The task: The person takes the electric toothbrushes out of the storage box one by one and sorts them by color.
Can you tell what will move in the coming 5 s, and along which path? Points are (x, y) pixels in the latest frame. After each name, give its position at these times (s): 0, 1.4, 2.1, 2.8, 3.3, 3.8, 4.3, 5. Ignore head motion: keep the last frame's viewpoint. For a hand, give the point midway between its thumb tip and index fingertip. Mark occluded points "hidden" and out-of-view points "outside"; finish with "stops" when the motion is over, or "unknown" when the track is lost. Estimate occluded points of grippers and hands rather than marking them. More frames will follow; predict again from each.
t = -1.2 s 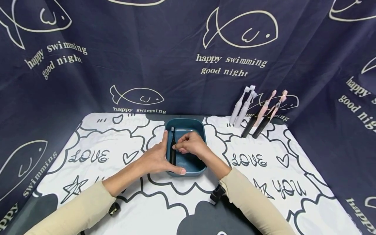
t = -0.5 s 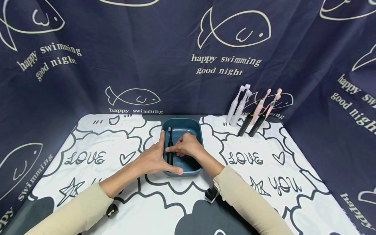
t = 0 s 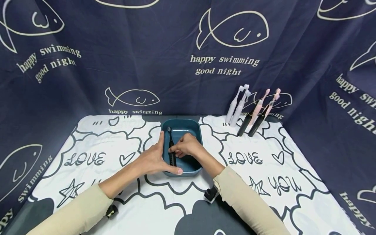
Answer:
black electric toothbrush: (172, 150) (173, 145) (174, 141) (180, 138) (185, 134) (199, 127) (211, 125) (227, 126)
right hand: (175, 152) (176, 142) (178, 137) (184, 134) (190, 131) (203, 126) (215, 125) (232, 126)

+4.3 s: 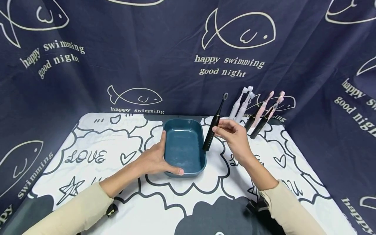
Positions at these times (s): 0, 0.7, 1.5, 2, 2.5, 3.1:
black electric toothbrush: (214, 126) (230, 127) (248, 128) (257, 129) (260, 128) (260, 127)
right hand: (218, 126) (235, 128) (254, 129) (262, 130) stops

